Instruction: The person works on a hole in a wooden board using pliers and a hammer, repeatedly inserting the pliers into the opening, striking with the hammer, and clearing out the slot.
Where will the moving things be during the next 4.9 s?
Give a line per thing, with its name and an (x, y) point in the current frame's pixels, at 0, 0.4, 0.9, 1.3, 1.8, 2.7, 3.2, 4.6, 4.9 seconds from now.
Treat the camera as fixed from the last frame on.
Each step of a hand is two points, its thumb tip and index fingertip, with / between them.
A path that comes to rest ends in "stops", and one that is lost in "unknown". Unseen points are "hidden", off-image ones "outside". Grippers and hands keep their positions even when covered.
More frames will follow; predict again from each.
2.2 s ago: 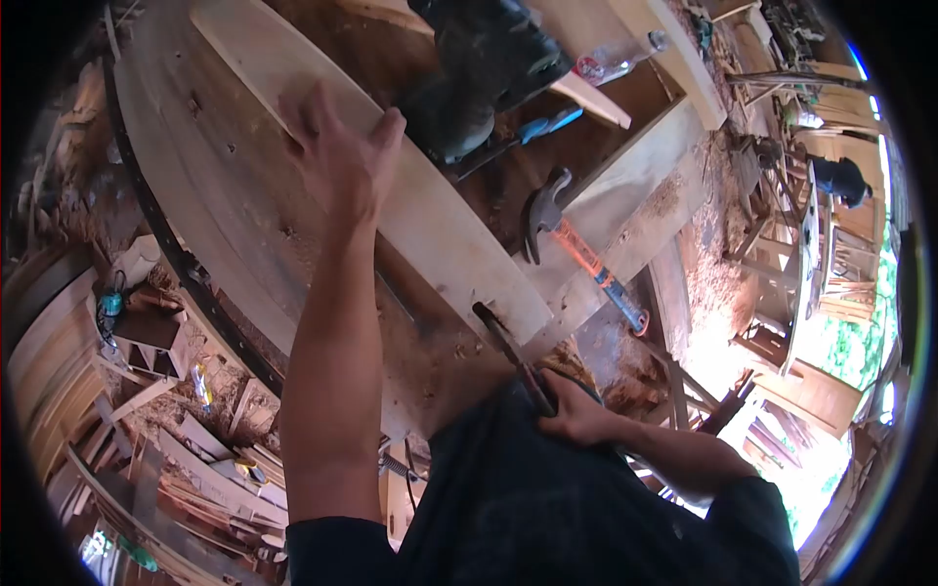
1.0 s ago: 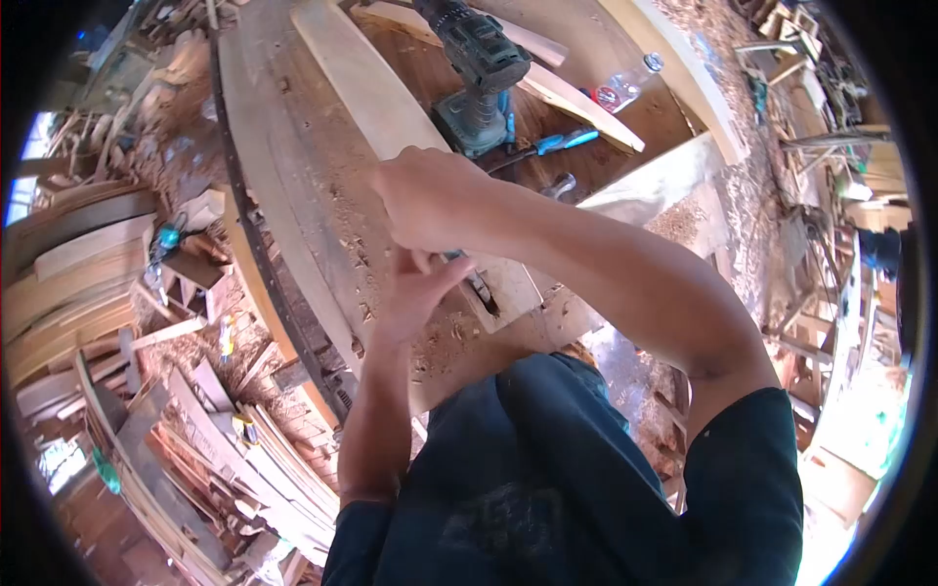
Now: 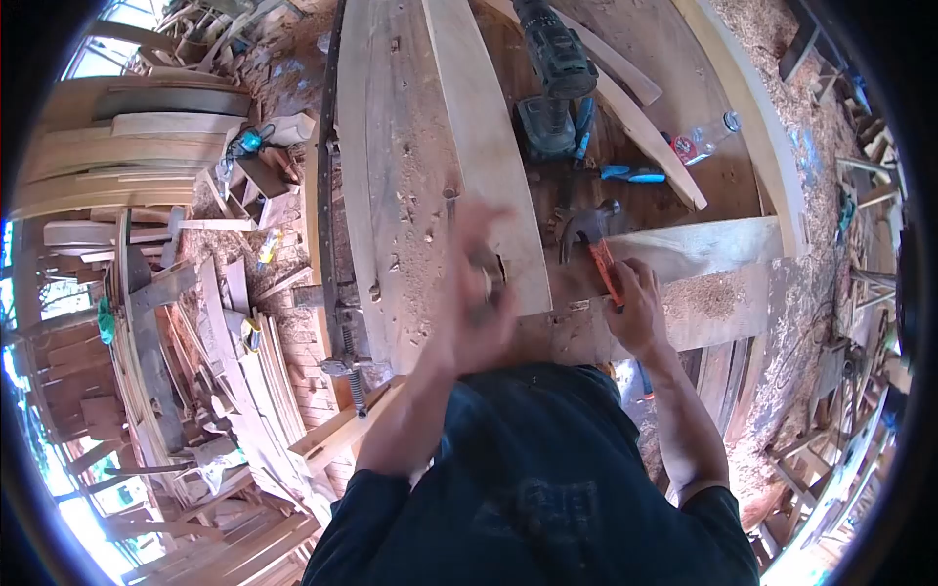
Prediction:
metal pliers with worn green handles: (487, 278) (416, 280) (434, 237) stops
claw hammer with orange and blue handle: (608, 275) (615, 269) (622, 271) (622, 274) (618, 276) (568, 320) (622, 265) (654, 280) (626, 271)
dark metal wrench: (451, 220) (451, 220) (454, 210) (423, 200) (513, 290) (530, 282) (538, 278) (508, 278) (482, 267)
left hand: (507, 293)/(477, 207) (411, 242)/(388, 218) (456, 221)/(438, 201) (427, 198)/(424, 193) (496, 258)/(493, 256) (499, 308)/(507, 295) (505, 254)/(505, 247) (497, 260)/(497, 256) (488, 246)/(491, 241)
right hand: (618, 301)/(617, 263) (629, 290)/(622, 253) (631, 288)/(627, 257) (630, 286)/(629, 263) (620, 292)/(624, 277) (571, 343)/(591, 317) (616, 298)/(630, 280) (648, 296)/(659, 288) (622, 300)/(636, 293)

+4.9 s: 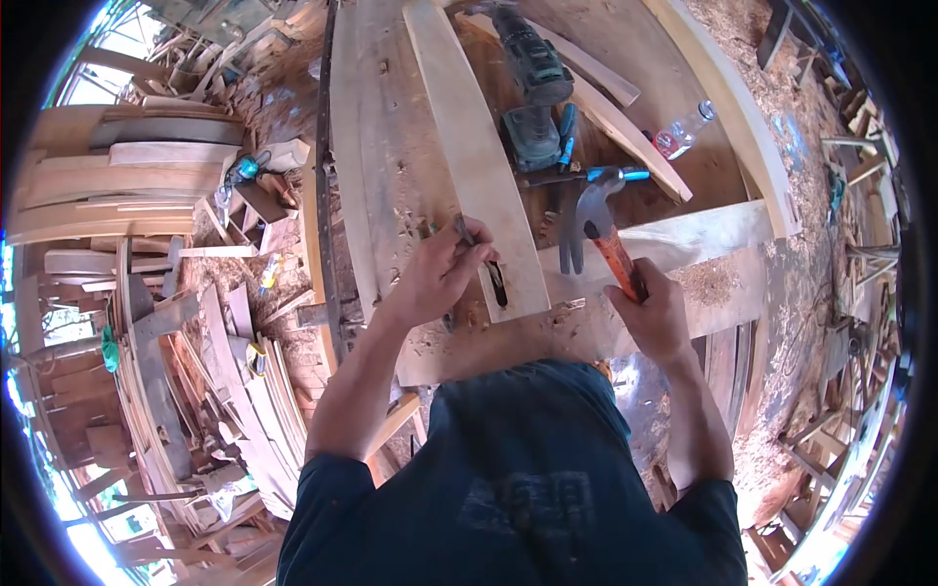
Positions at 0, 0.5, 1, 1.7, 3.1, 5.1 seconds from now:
claw hammer with orange and blue handle: (619, 265) (627, 268) (635, 274) (635, 274) (635, 274) hidden
dark metal wrench: (475, 246) (513, 270) (512, 325) (508, 309) (569, 217) (582, 228)
left hand: (482, 247)/(485, 242) (513, 289)/(517, 278) (513, 338)/(525, 299) (513, 160)/(471, 122) (448, 273)/(438, 262) unknown
right hand: (615, 289)/(628, 282) (612, 265)/(622, 253) (526, 347)/(533, 336) (508, 353)/(516, 355) (579, 262)/(588, 244) unknown

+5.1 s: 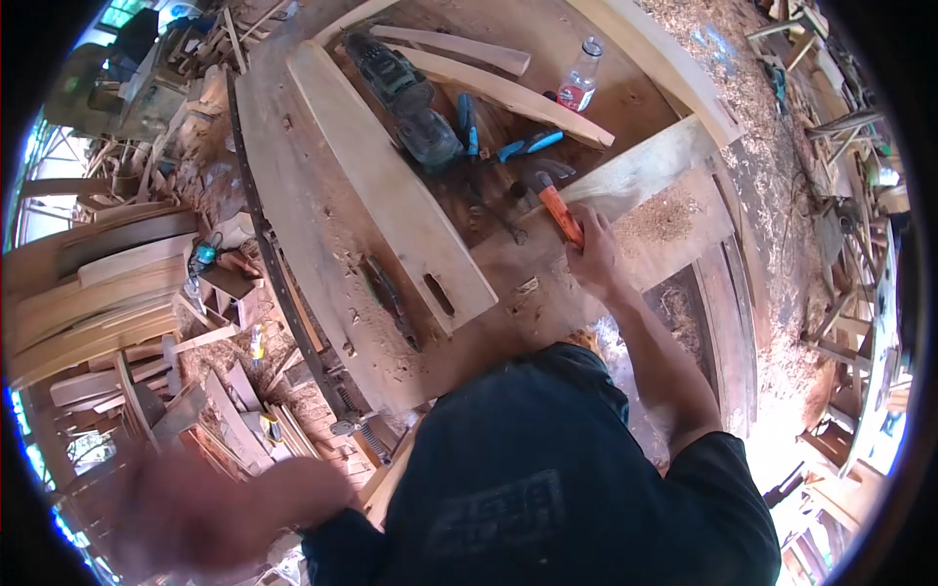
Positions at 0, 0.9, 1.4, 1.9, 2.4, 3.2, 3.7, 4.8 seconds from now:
claw hammer with orange and blue handle: hidden (640, 306) (580, 262) (577, 256) (545, 291) (549, 319) (620, 307) (580, 223)
screwdriver with blue and black handle: (507, 151) (473, 151) (406, 261) (432, 272) hidden hidden (441, 323) (385, 270)

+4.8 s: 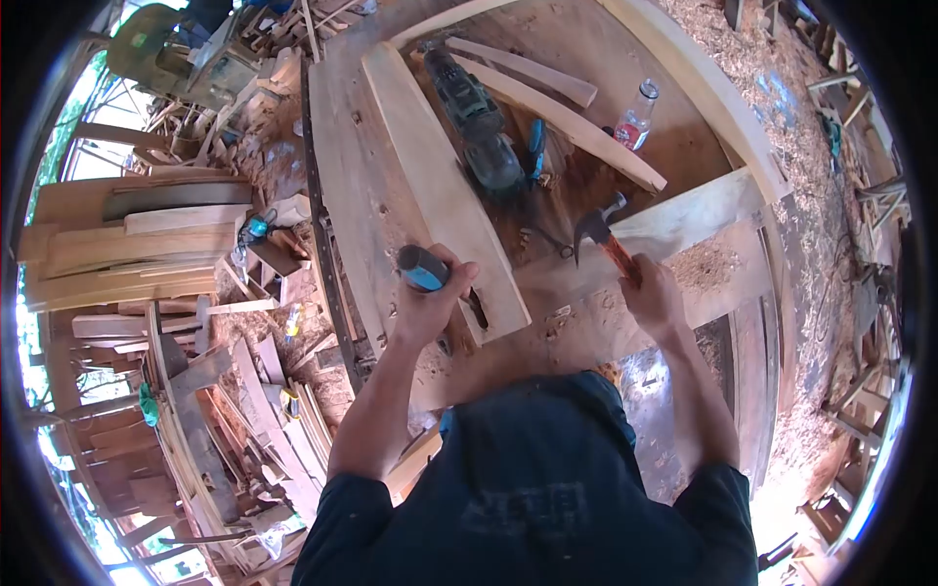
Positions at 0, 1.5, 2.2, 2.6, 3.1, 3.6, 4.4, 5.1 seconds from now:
metal pliers with worn green handles: (443, 338) (418, 307) (416, 303) (418, 315) (437, 297) (418, 300) (431, 284) (420, 301)
screwdriver with blue and black handle: (434, 277) (413, 235) stops
left hand: (469, 264)/(454, 272) (434, 285)/(422, 252) (414, 258)/(420, 228) (408, 273)/(419, 245) (440, 192)/(405, 174) (451, 191)/(408, 171) stops
right hand: (626, 279)/(632, 270) (456, 304)/(454, 282) (435, 275)/(426, 270) (446, 293)/(435, 284) (451, 292)/(430, 278) (426, 299)/(424, 285) (438, 271)/(436, 259) (438, 314)/(421, 287)

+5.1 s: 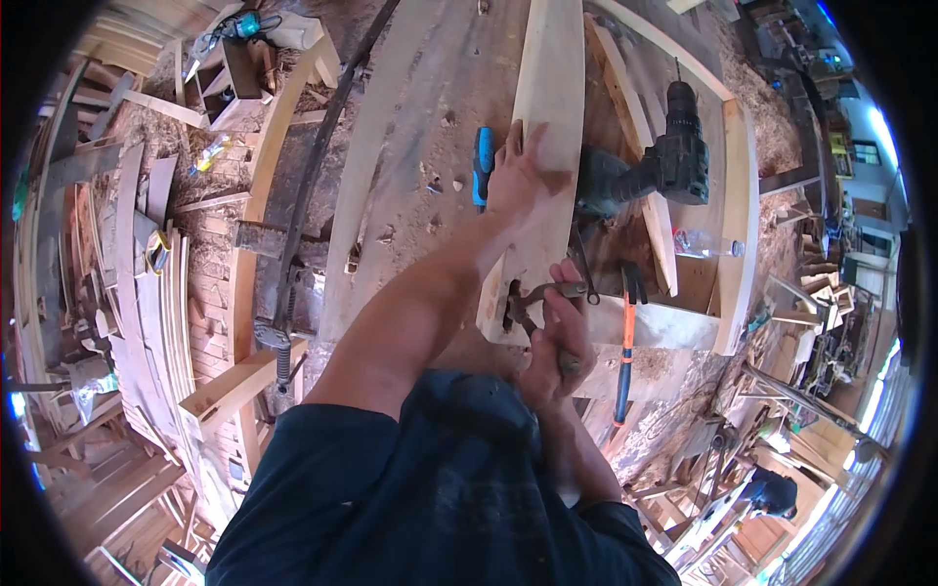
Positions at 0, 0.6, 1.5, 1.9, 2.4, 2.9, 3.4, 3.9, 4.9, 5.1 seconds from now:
metal pliers with worn green handles: (542, 309) (540, 279) (537, 276) (552, 256) (546, 244) (542, 239) (525, 350) (525, 346) (521, 338) (508, 348)
left hand: (568, 181)/(539, 125) (567, 179)/(543, 123) (571, 177)/(541, 123) (569, 176)/(547, 122) (570, 172)/(549, 122) (556, 150)/(535, 110) (580, 156)/(546, 100) stops
right hand: (543, 329)/(554, 295) (546, 263)/(561, 222) (550, 231)/(548, 240) (549, 216)/(547, 226) (543, 189)/(540, 196) (537, 188)/(535, 199) (498, 405)/(522, 398) (527, 394)/(536, 367) (501, 373)/(501, 395) (491, 383)/(502, 381)

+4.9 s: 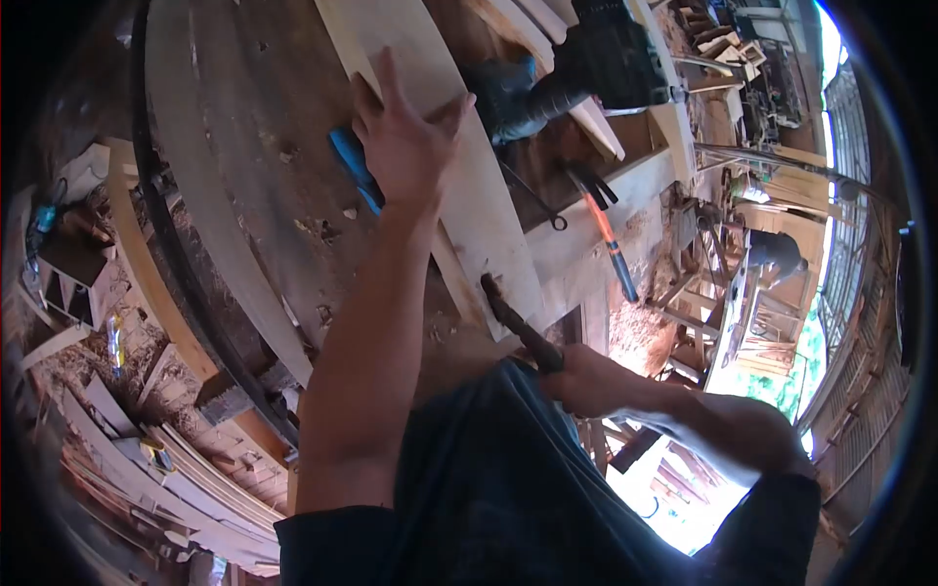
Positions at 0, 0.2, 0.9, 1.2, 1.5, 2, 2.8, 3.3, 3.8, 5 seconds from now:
metal pliers with worn green handles: (523, 327) (513, 333) (505, 332) (503, 334) (498, 338) (493, 377) (515, 356) (520, 354) (553, 350) (579, 286)
left hand: (472, 99)/(386, 51) (469, 100)/(383, 52) (463, 49)/(370, 3) (453, 38)/outside (461, 30)/outside (465, 31)/outside (457, 35)/outside (441, 30)/outside (501, 264)/(518, 223) (581, 271)/(577, 238)
right hand: (532, 379)/(539, 386) (523, 381)/(527, 364) (526, 386)/(530, 371) (521, 390)/(529, 375) (513, 394)/(525, 377) (515, 393)/(516, 373) (548, 392)/(533, 394) (541, 378)/(526, 392) (565, 406)/(550, 392) (665, 251)/(629, 229)

